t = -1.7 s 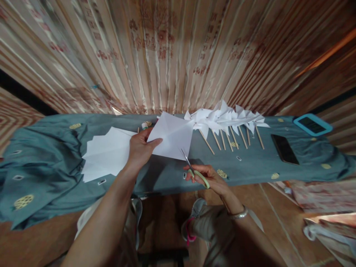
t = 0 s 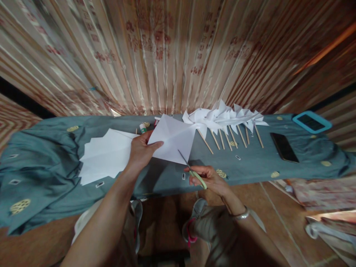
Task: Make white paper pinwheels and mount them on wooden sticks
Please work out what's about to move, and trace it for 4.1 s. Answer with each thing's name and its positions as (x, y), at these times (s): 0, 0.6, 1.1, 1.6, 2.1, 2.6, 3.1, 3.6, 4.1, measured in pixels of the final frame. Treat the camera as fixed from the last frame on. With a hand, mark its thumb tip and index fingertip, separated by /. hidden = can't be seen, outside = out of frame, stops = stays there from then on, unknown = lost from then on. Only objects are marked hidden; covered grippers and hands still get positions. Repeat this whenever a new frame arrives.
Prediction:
white square paper sheet: (173, 139) (175, 140) (176, 141) (176, 142) (179, 143) stops
left hand: (164, 142)/(161, 133) (167, 143)/(163, 135) (169, 144)/(164, 135) (168, 144)/(164, 136) (170, 146)/(166, 137) stops
right hand: (190, 182)/(183, 172) (190, 180)/(184, 171) (190, 179)/(184, 171) (190, 179)/(185, 173) (190, 179)/(192, 180) (189, 178)/(190, 179) stops

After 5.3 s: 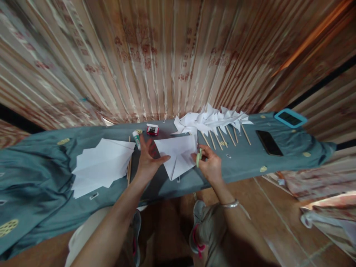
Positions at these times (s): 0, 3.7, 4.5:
white square paper sheet: (177, 154) (157, 135) (157, 137)
green-handled scissors: (199, 154) (178, 171) (178, 171)
left hand: (171, 156)/(144, 134) (153, 144)/(143, 134) (155, 145)/(155, 143)
right hand: (192, 154)/(196, 148) (174, 178)/(172, 176) (174, 178)/(173, 177)

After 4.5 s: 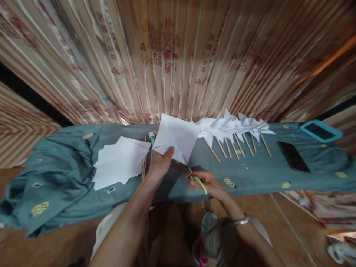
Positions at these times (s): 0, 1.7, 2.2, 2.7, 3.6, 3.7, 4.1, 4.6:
white square paper sheet: (175, 139) (175, 138) (177, 140) (177, 140) (180, 142) (180, 142) (181, 144) (183, 145)
left hand: (172, 147)/(172, 145) (171, 148)/(167, 141) (174, 149)/(171, 143) (175, 150)/(171, 142) (177, 152)/(174, 145) (177, 152)/(175, 146) (177, 153)/(176, 150) (179, 155)/(178, 150)

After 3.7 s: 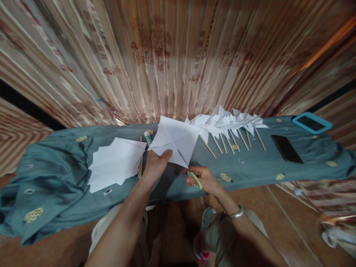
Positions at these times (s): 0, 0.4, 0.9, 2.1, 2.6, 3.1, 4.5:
white square paper sheet: (175, 140) (176, 142) (177, 143) (178, 144) (178, 145) (178, 145) (197, 145)
green-handled scissors: (190, 171) (190, 170) (191, 170) (191, 170) (191, 170) (191, 170) (220, 154)
left hand: (171, 150)/(170, 145) (172, 151)/(171, 148) (174, 153)/(173, 149) (175, 154)/(174, 150) (176, 155)/(175, 151) (175, 155)/(173, 148) (173, 149)/(180, 146)
right hand: (184, 181)/(182, 175) (184, 182)/(183, 175) (184, 182)/(183, 175) (184, 181)/(184, 177) (184, 181)/(187, 179) (184, 181)/(185, 178) (208, 150)/(208, 148)

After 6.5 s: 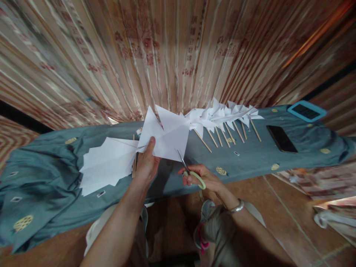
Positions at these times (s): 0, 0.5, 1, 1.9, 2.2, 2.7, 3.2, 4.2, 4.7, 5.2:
white square paper sheet: (165, 134) (167, 137) (165, 136) (175, 144) (170, 145) (159, 134) stops
green-handled scissors: (189, 171) (187, 172) (185, 172) (204, 150) (197, 159) (184, 175) stops
left hand: (154, 138)/(152, 132) (163, 141)/(156, 131) (156, 138)/(153, 129) (179, 153)/(170, 142) (168, 148)/(162, 140) (162, 145)/(154, 136) stops
right hand: (186, 178)/(179, 177) (182, 183)/(179, 178) (178, 183)/(175, 176) (190, 152)/(193, 146) (188, 162)/(186, 159) (178, 183)/(174, 179) (179, 181)/(175, 178) (177, 183)/(175, 179) stops

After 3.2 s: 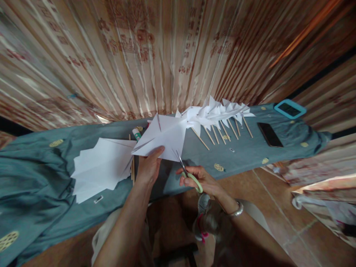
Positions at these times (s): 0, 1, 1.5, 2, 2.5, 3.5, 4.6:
white square paper sheet: (162, 136) (163, 137) (162, 136) (162, 136) (167, 139) (171, 144) (175, 146)
left hand: (166, 146)/(156, 135) (167, 148)/(158, 137) (166, 148)/(156, 137) (166, 147)/(157, 137) (171, 150)/(162, 142) (173, 152)/(165, 143) (177, 154)/(170, 145)

